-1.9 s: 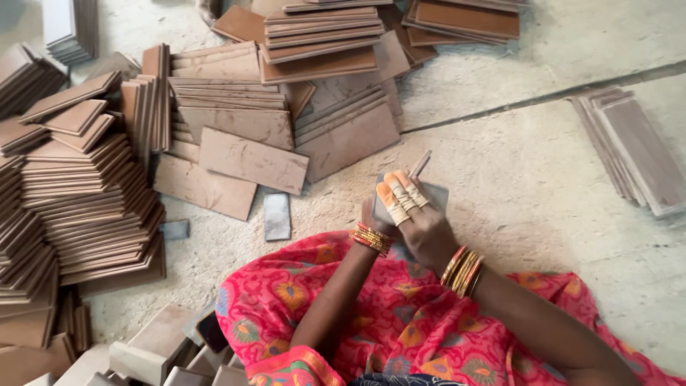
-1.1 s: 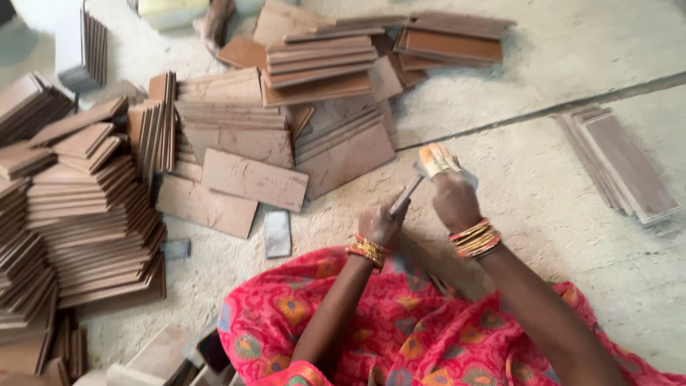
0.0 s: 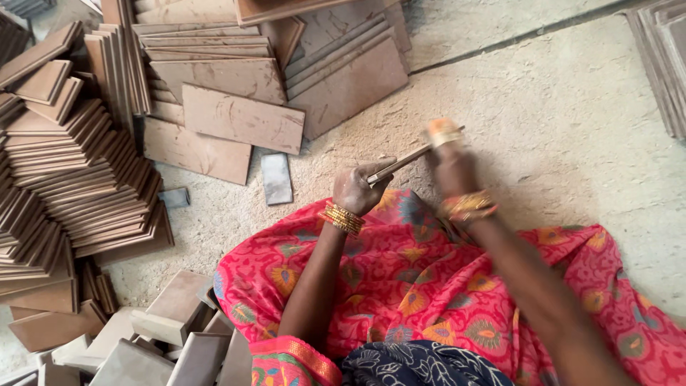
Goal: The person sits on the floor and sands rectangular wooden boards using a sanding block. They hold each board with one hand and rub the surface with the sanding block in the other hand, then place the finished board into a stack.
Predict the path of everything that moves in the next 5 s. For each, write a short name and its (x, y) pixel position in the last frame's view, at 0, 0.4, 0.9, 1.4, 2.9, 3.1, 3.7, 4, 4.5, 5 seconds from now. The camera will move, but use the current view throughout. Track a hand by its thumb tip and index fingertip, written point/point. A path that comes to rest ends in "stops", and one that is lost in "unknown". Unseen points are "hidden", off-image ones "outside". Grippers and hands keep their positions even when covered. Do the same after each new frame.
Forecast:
brown rectangular wooden board: (413, 157) (417, 150) (424, 135) (422, 133) (428, 118) (421, 110) (407, 123) (426, 118) (430, 117) (438, 116)
gray sanding block: (445, 139) (447, 134) (410, 154) (426, 134) (471, 110) (479, 89) (442, 114) (449, 104) (484, 94) (425, 136)
left hand: (391, 176)/(394, 162) (390, 173)/(392, 159) (387, 169)/(389, 160) (396, 157)/(398, 148) (398, 146)/(403, 127) (395, 135)/(399, 117) (408, 135)/(400, 120) (412, 142)/(406, 125) (408, 149)/(410, 132) (408, 157)/(407, 153)
right hand: (450, 147)/(433, 119) (444, 141)/(442, 131) (414, 163)/(408, 147) (425, 146)/(414, 133) (479, 130)/(478, 90) (480, 112)/(488, 73) (430, 117)/(425, 110) (451, 110)/(448, 94) (481, 98)/(476, 89) (427, 155)/(419, 134)

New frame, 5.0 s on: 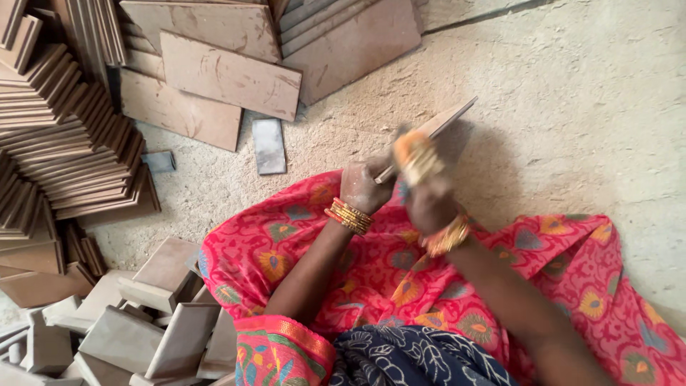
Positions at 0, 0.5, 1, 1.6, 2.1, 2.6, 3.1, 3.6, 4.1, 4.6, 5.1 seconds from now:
brown rectangular wooden board: (431, 131) (427, 132) (406, 137) (334, 172) (368, 125) (442, 95) (443, 107) (424, 107) (413, 82) (413, 96) (411, 94)
gray sanding block: (415, 157) (394, 177) (478, 115) (385, 151) (463, 107) (412, 138) (412, 152) (478, 120) (435, 118) (485, 58) (506, 32)
left hand: (397, 171)/(396, 166) (399, 171)/(396, 163) (367, 156)/(365, 143) (388, 169)/(387, 130) (388, 129)/(397, 104) (420, 135)/(408, 121) (424, 141)/(421, 125) (404, 134)/(402, 89) (406, 115)/(405, 70) (401, 134)/(412, 84) (400, 128)/(408, 84)
right hand: (415, 175)/(409, 154) (401, 188)/(388, 167) (475, 120)/(479, 106) (397, 161)/(389, 143) (460, 125)/(462, 102) (406, 141)/(399, 118) (405, 168)/(389, 141) (467, 113)/(483, 100) (419, 116)/(440, 92) (472, 68)/(502, 41) (488, 24)/(522, 17)

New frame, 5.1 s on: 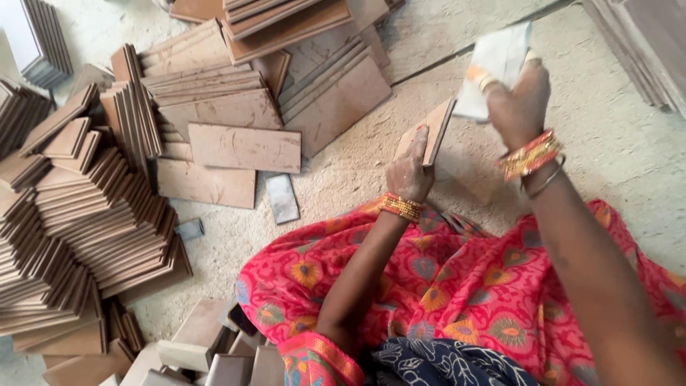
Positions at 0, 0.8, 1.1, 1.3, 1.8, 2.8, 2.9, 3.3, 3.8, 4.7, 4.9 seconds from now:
brown rectangular wooden board: (428, 133) (380, 162) (374, 165) (376, 161) (439, 120) (459, 116) (458, 119) (462, 131) (463, 126) (463, 145) (464, 156)
gray sanding block: (494, 70) (387, 144) (394, 145) (422, 134) (500, 108) (492, 55) (487, 60) (465, 172) (464, 155) (461, 188) (472, 226)
left hand: (424, 162)/(424, 125) (372, 180)/(369, 174) (359, 184)/(352, 181) (356, 181)/(347, 177) (422, 148)/(419, 145) (439, 171)/(433, 148) (439, 175)/(432, 152) (429, 179)/(421, 164) (435, 197)/(426, 165) (427, 206)/(401, 161) (429, 223)/(416, 181)
right hand: (479, 67)/(503, 57) (403, 165)/(380, 134) (397, 154)/(374, 130) (425, 136)/(412, 113) (500, 112)/(503, 82) (474, 48)/(468, 24) (468, 57)/(462, 29) (457, 167)/(428, 153) (449, 165)/(434, 142) (442, 191)/(422, 167) (456, 230)/(434, 206)

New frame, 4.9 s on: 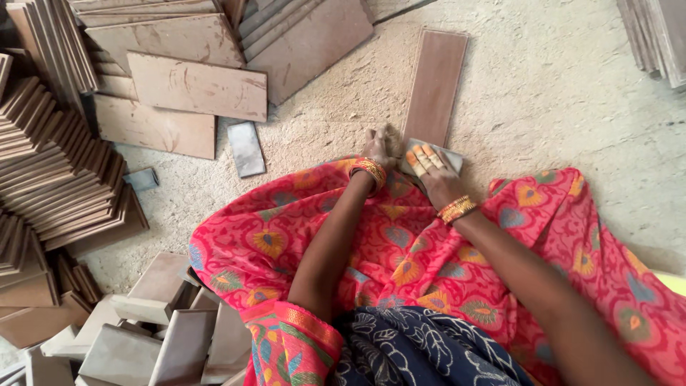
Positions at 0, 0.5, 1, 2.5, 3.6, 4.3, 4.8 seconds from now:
gray sanding block: (432, 160) (463, 61) (439, 88) (469, 26) (471, 177) (464, 126) (473, 25)
left hand: (395, 159)/(386, 117) (410, 145)/(403, 124) (404, 148)/(398, 124) (405, 155)/(401, 115) (409, 167)/(408, 136) (416, 158)/(408, 109) (418, 154)/(408, 106)
right hand: (418, 163)/(400, 140) (450, 49)/(437, 28) (420, 94)/(413, 83) (447, 31)/outside (470, 168)/(482, 154) (460, 119)/(482, 105) (474, 4)/outside

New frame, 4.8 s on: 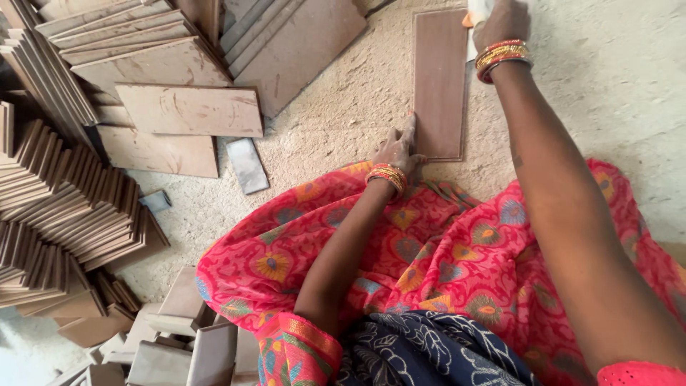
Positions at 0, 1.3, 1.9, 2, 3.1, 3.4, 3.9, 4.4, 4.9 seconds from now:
brown rectangular wooden board: (439, 85) (442, 70) (456, 101) (457, 112) (429, 129) (429, 139) (431, 143) (434, 142) (429, 148)
gray sanding block: (476, 26) outside (518, 65) (521, 107) (518, 104) (503, 190) (523, 134) (502, 177) (518, 161)
left hand: (425, 161)/(413, 112) (484, 123)/(411, 97) (430, 170)/(407, 97) (415, 173)/(406, 97) (439, 170)/(435, 101) (441, 179)/(438, 110) (446, 179)/(441, 111) (417, 161)/(362, 125) (435, 166)/(393, 127)
right hand: (476, 3)/outside outside (512, 68)/(518, 57) (511, 103)/(520, 97) (519, 98)/(530, 76) (499, 178)/(522, 150) (521, 128)/(540, 107) (493, 170)/(510, 144) (518, 161)/(527, 149)

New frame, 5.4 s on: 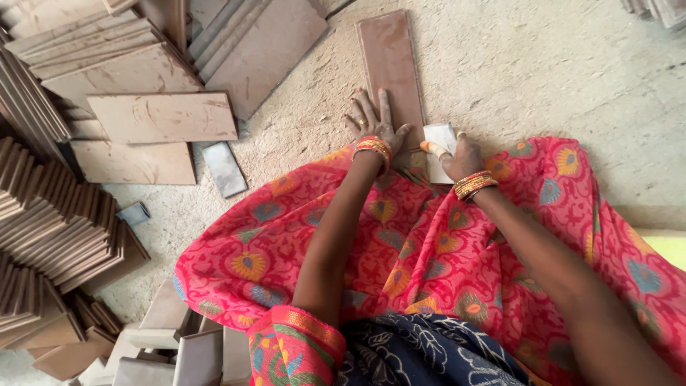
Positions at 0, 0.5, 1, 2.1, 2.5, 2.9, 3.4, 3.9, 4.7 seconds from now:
brown rectangular wooden board: (391, 83) (386, 65) (382, 68) (458, 36) outside outside outside outside outside
gray sanding block: (441, 152) (414, 52) hidden (499, 147) (505, 137) (510, 128) (508, 134) (507, 140) (488, 153)
left hand: (415, 122)/(381, 80) (412, 119)/(387, 80) (410, 119)/(385, 79) (496, 27)/(412, 47) outside outside outside outside (276, 78)/(231, 31)
right hand: (420, 134)/(448, 129) (410, 31)/(417, 6) unknown

